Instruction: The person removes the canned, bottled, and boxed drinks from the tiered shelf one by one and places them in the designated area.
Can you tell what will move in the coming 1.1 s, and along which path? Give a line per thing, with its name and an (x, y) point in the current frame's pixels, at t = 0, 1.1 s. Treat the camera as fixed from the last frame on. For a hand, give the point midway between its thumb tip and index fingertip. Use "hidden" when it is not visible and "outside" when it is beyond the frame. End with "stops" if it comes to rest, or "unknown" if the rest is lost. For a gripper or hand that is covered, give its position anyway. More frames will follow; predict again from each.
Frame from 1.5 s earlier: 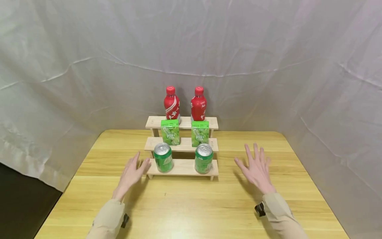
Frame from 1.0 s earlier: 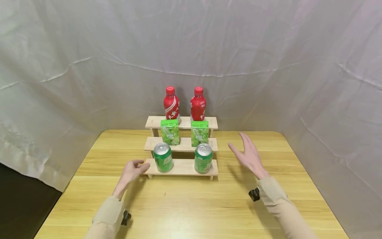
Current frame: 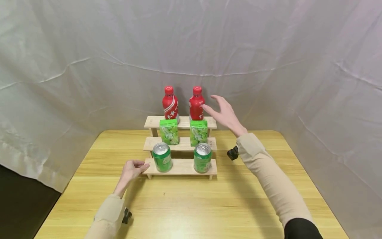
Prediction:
right hand: (209, 101) (199, 94)

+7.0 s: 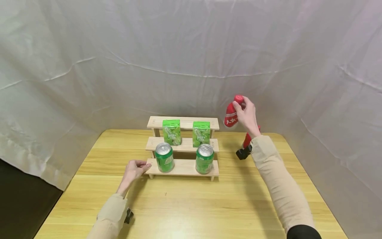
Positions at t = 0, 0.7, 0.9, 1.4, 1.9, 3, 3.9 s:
red drink bottle: (232, 114) (232, 136) stops
right hand: (237, 100) (236, 123) (236, 125) (236, 126) (228, 119) (203, 126) (211, 125)

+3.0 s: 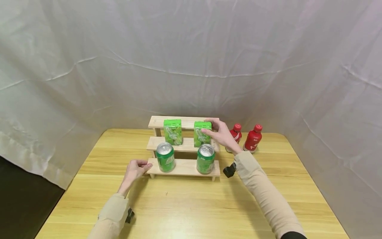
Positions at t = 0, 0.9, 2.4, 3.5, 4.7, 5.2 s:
green drink carton: (202, 133) (208, 133) (257, 154) (259, 156) stops
right hand: (204, 126) (212, 125) (261, 146) (264, 145) (208, 120) (181, 122)

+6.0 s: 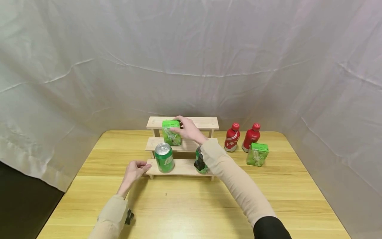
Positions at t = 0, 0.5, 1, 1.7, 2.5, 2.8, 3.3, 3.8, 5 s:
green drink carton: (172, 133) (179, 131) (203, 129) (233, 139) (232, 152) stops
right hand: (173, 124) (183, 123) (210, 123) (239, 132) (236, 144) (236, 146) (240, 145) (229, 144) (204, 153)

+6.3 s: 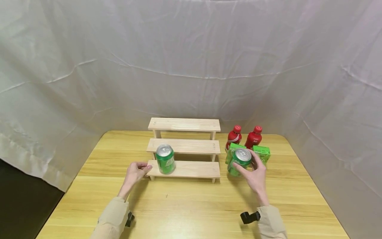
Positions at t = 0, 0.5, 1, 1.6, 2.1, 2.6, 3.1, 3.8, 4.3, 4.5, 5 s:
green soda can: (239, 163) (259, 167) (260, 169) stops
green soda can: (165, 159) (165, 159) (165, 159) (165, 159) (165, 159) (165, 159) (165, 159) (166, 159) (166, 159) (166, 159) (176, 157)
right hand: (242, 157) (261, 160) (264, 162) (264, 163) (259, 156) (225, 146) (188, 148) (165, 153) (164, 153) (164, 154) (176, 152)

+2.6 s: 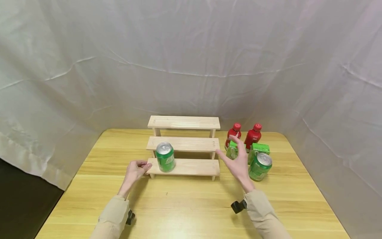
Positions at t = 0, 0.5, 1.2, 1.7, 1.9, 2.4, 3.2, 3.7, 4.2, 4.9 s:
green soda can: (165, 157) (165, 157) (166, 157) (166, 157) (166, 157) (176, 156) (218, 151) (237, 152) (238, 164) (237, 165)
right hand: (225, 144) (188, 146) (165, 151) (164, 152) (164, 152) (176, 150) (220, 145) (239, 147) (240, 158) (240, 160)

